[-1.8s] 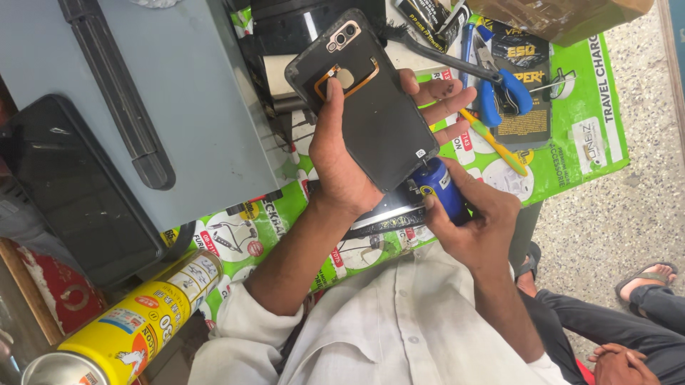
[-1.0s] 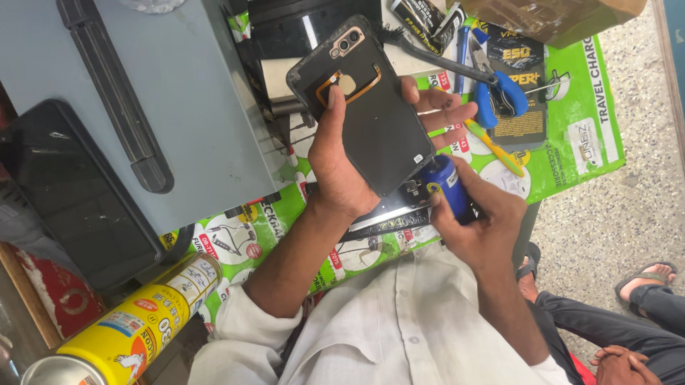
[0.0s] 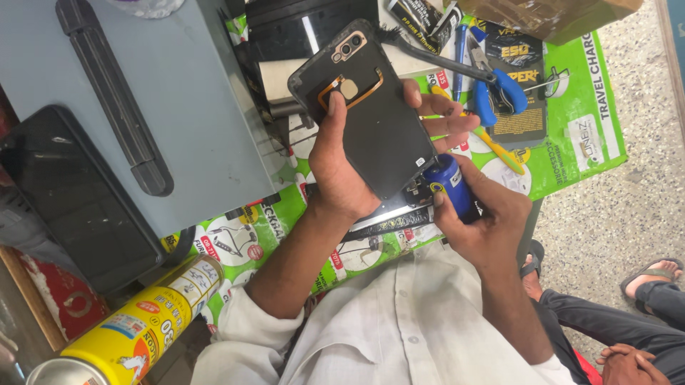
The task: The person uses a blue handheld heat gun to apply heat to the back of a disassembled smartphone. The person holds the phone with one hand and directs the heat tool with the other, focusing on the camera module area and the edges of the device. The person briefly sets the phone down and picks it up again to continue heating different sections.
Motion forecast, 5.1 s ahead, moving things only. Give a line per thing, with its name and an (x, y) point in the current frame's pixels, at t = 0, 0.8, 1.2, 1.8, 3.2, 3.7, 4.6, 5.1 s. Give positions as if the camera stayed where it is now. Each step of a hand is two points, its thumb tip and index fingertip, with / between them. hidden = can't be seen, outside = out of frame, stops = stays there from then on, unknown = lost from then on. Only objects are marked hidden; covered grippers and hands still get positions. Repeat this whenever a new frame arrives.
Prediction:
black phone back panel: (363, 110) (367, 111) (400, 141) (425, 170) (483, 97) (488, 103) (516, 116) (509, 110)
blue handheld tool: (452, 190) (455, 191) (507, 181) (506, 169) (422, 207) (426, 208) stops
left hand: (328, 97)/(407, 118) (334, 85)/(405, 119) (402, 117)/(455, 136) (414, 118)/(469, 171) (426, 124)/(447, 128) (436, 130)/(449, 139) (444, 145)/(445, 151) (442, 141)/(436, 158)
right hand: (440, 196)/(457, 160) (441, 197)/(462, 159) (502, 165)/(505, 142) (468, 168)/(495, 129) (417, 209)/(406, 170) (420, 206)/(411, 171) (423, 211)/(412, 178) (424, 210)/(413, 177)

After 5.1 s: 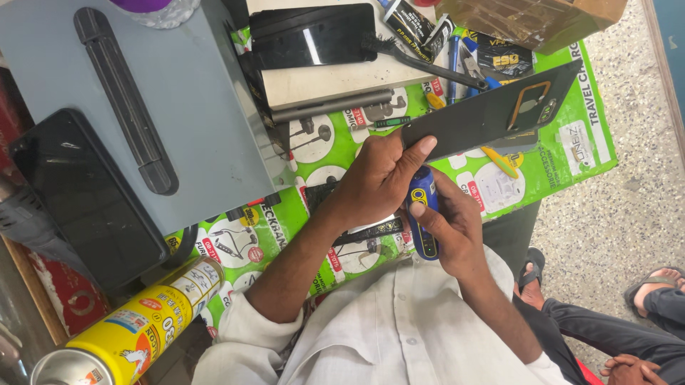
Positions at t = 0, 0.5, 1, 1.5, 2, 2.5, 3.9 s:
black phone back panel: (491, 113) (491, 116) (486, 112) (488, 123) (484, 124) (467, 119) (461, 117)
blue handheld tool: (423, 212) (423, 212) (437, 205) (426, 211) (431, 207) (471, 195) (500, 190)
left hand: (430, 142)/(426, 160) (431, 144)/(425, 158) (428, 142)/(426, 157) (428, 146)/(431, 157) (426, 144)/(426, 154) (414, 138)/(428, 133) (402, 129)/(411, 144)
right hand: (416, 210)/(406, 179) (417, 209)/(406, 183) (434, 199)/(423, 172) (420, 209)/(412, 177) (427, 203)/(420, 170) (470, 185)/(463, 159) (500, 182)/(496, 145)

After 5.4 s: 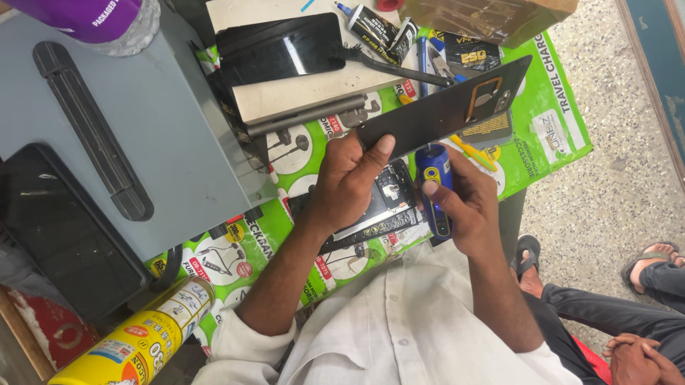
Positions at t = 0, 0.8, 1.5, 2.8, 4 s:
black phone back panel: (444, 111) (438, 105) (427, 89) (447, 91) (425, 75)
blue handheld tool: (436, 190) (421, 194) (426, 181) (408, 191) (448, 162)
left hand: (389, 140)/(403, 150) (380, 135)/(403, 134) (367, 123)/(400, 108) (382, 132)/(404, 135) (375, 125)/(387, 99)
right hand: (429, 188)/(428, 151) (414, 191)/(411, 150) (416, 180)/(414, 142) (398, 194)/(395, 157) (413, 152)/(446, 131)

